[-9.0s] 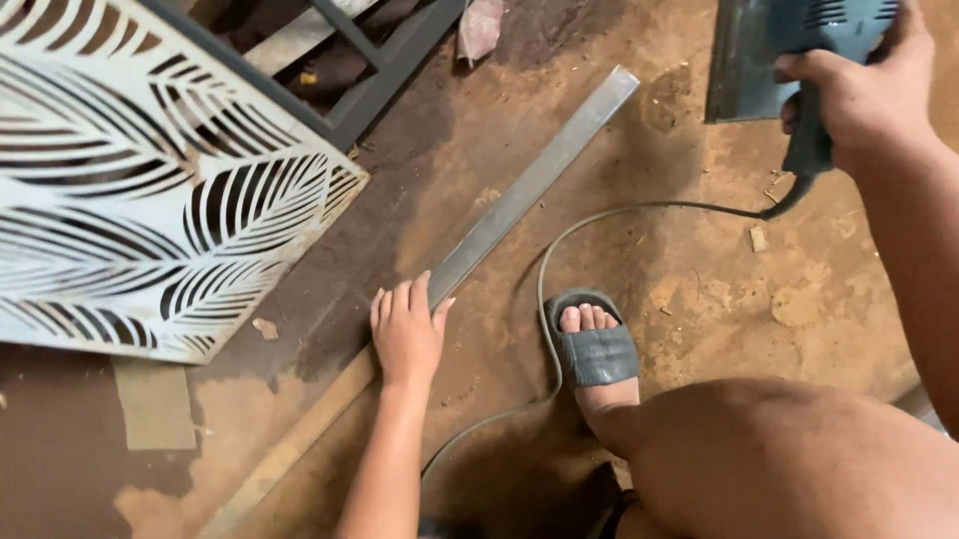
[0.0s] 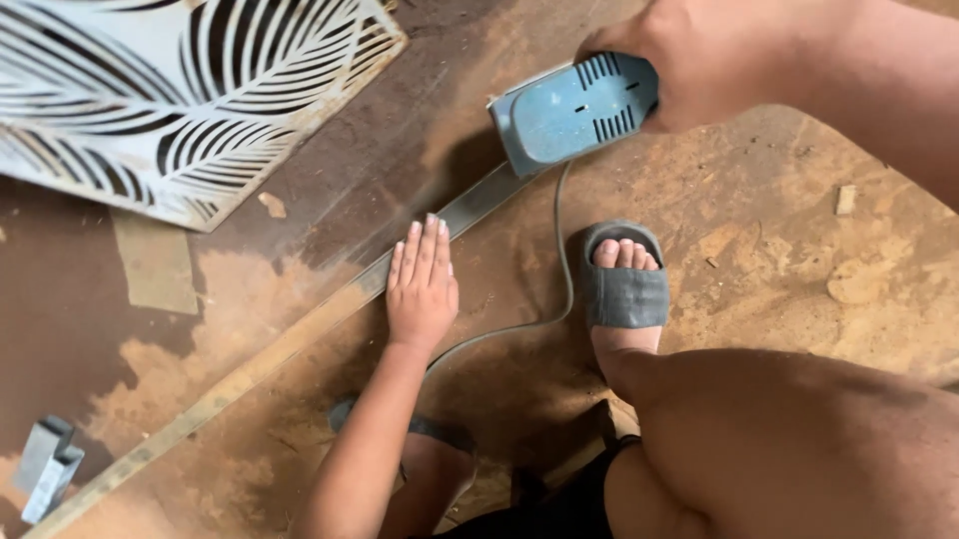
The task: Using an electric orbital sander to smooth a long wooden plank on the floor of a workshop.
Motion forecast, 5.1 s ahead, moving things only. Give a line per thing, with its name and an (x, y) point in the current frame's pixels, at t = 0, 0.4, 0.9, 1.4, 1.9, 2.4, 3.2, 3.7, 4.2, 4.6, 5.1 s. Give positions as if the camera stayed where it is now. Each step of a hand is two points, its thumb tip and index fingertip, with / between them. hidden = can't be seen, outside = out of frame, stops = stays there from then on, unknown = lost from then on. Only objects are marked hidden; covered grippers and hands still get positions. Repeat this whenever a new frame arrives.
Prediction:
blue electric orbital sander: (572, 114) (587, 102) (614, 86) (644, 69) (573, 95) (451, 170) (406, 209) (402, 208) (426, 191) (400, 190) (436, 185)
long narrow metal bar: (303, 334) (285, 354) (292, 343) (350, 283) (344, 290) (346, 290) (344, 288) (344, 287) (349, 283) (350, 282) (357, 277)
left hand: (445, 264)/(442, 228) (325, 351)/(298, 296) (310, 356)/(286, 329) (395, 277)/(368, 258) (321, 262)/(289, 244) (327, 260)/(303, 242) (323, 256)/(302, 238) (323, 255)/(304, 238) (327, 254)/(308, 238) (328, 254)/(325, 240) (340, 262)/(346, 267)
right hand: (648, 118)/(595, 70) (655, 123)/(591, 49) unknown

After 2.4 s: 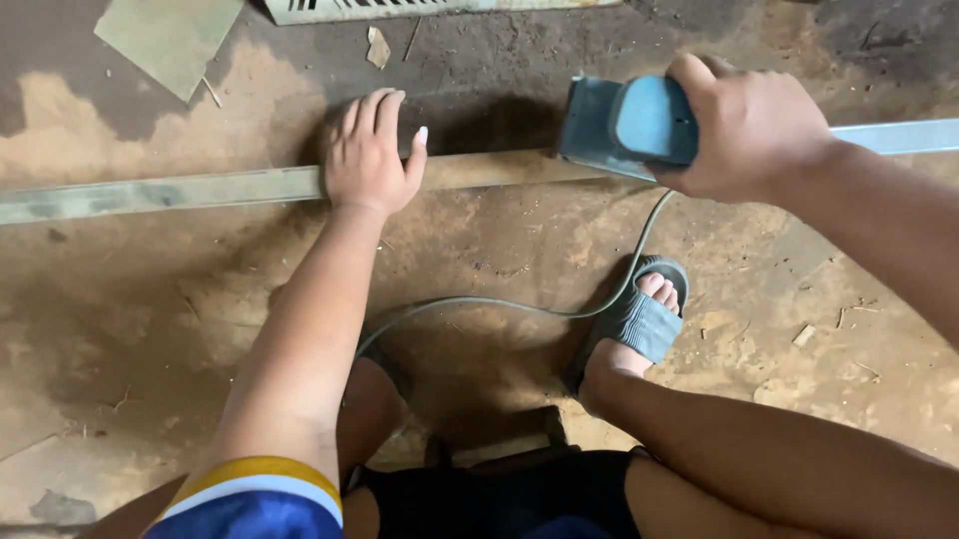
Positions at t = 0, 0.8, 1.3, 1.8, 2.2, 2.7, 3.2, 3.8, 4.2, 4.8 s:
blue electric orbital sander: (644, 127) (577, 134) (572, 131) (597, 131) (577, 113) (611, 131) (620, 133) (624, 129) (592, 127) (578, 135)
left hand: (419, 132)/(400, 98) (419, 125)/(400, 93) (419, 125)/(402, 95) (419, 127)/(404, 98) (423, 127)/(417, 112) (429, 143)/(419, 152) (424, 145)/(417, 155) (421, 147)/(410, 169) (421, 141)/(407, 168) (401, 148)/(367, 144)
right hand: (653, 167)/(675, 91) (583, 176)/(581, 96) (586, 175)/(583, 87) (616, 176)/(612, 84) (591, 160)/(594, 66) (625, 179)/(625, 91) (621, 178)/(644, 102) (604, 156)/(643, 92) (582, 158)/(607, 82) (548, 166)/(593, 94)

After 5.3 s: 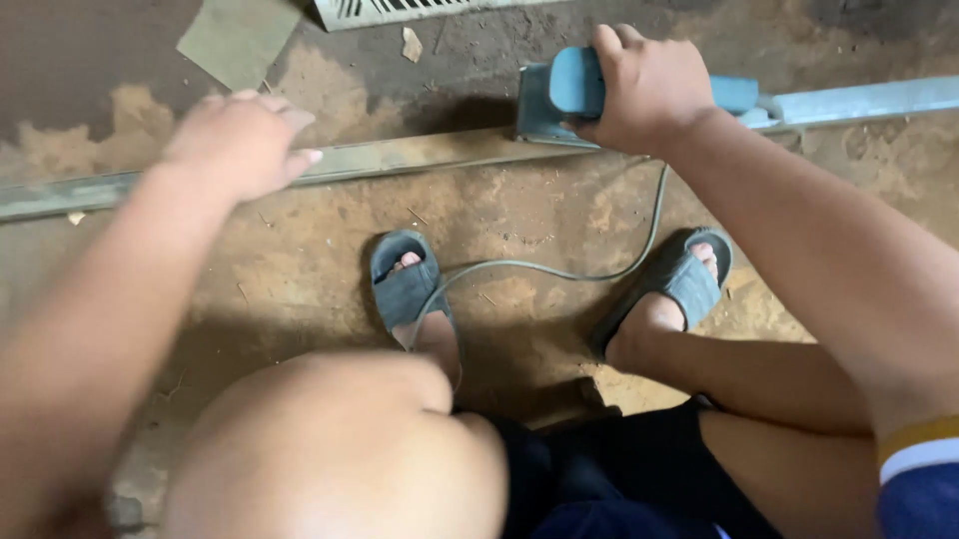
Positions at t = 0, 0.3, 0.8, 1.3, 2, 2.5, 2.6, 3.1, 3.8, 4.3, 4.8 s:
blue electric orbital sander: (590, 94) (584, 93) (612, 88) (590, 81) (571, 97) (574, 91) (573, 95) (577, 94) (577, 83) (569, 86) (568, 81)
left hand: (318, 156)/(312, 120) (386, 192)/(371, 126) stops
right hand: (569, 127)/(607, 54) (578, 130)/(600, 62) (597, 121)/(629, 50) (570, 110)/(607, 45) (563, 125)/(589, 64) (566, 117)/(596, 57) (567, 121)/(593, 60) (568, 121)/(598, 60) (567, 109)/(591, 38) (556, 110)/(581, 46) (553, 106)/(578, 36)

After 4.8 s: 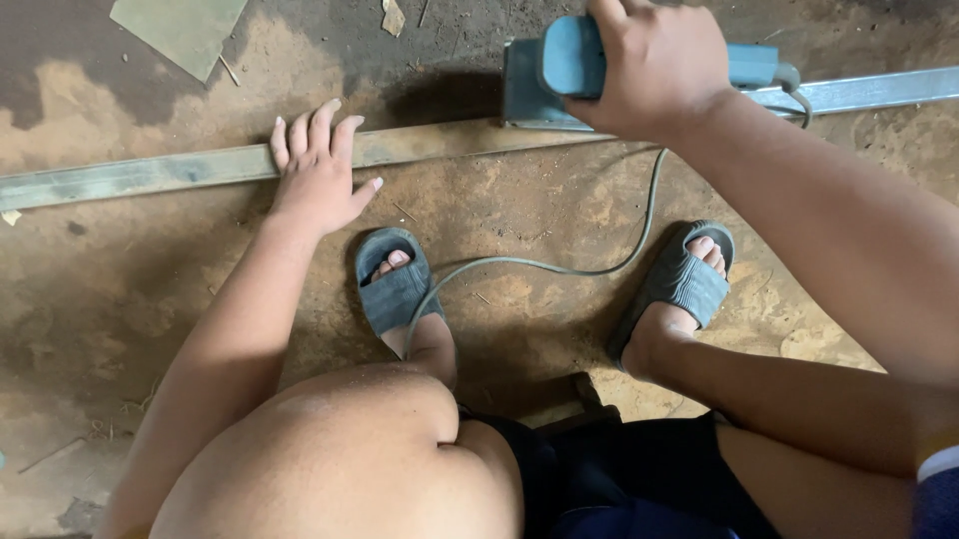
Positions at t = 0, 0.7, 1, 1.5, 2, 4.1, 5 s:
blue electric orbital sander: (584, 69) (558, 100) (571, 74) (627, 79) (591, 87) (610, 85) (698, 82)
right hand: (566, 97)/(598, 17) (545, 131)/(566, 52) (568, 107)/(596, 33) (617, 103)/(652, 35) (577, 109)/(611, 45) (605, 108)/(616, 17) (681, 103)/(717, 19)

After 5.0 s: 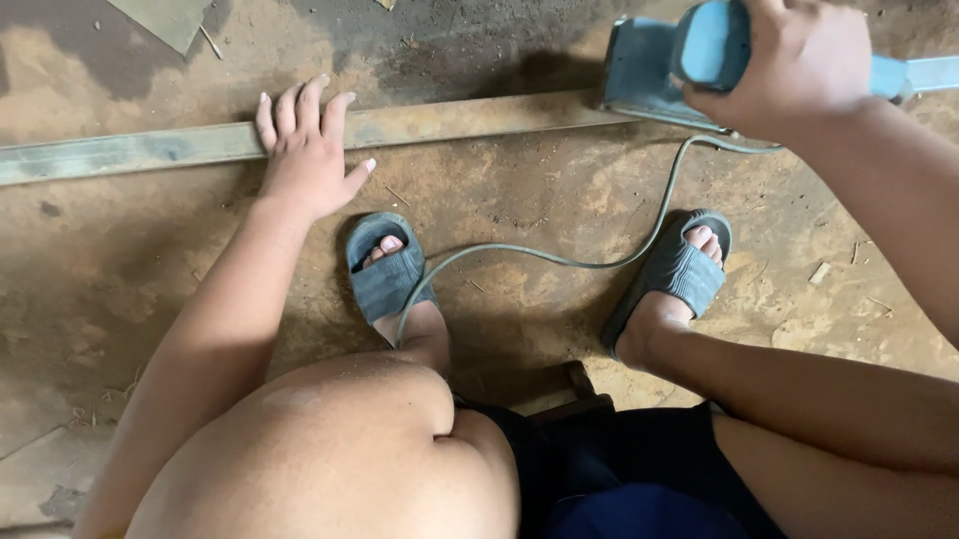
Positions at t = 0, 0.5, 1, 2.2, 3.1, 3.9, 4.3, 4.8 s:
blue electric orbital sander: (707, 60) (673, 60) (588, 74) (543, 65) (470, 71) (411, 70) (459, 70) (531, 82)
left hand: (370, 163)/(346, 94) (372, 162)/(347, 95) (371, 162)/(346, 94) (370, 159)/(333, 76) (374, 165)/(333, 77) (409, 125)/(371, 19) (464, 133)/(448, 51) (501, 121)/(496, 51)
right hand: (689, 82)/outside (659, 88)/(698, 3) (567, 100)/(617, 37) (523, 90)/outside (470, 100)/(473, 15) (399, 109)/(411, 12) (453, 105)/(470, 25) (528, 135)/(565, 36)

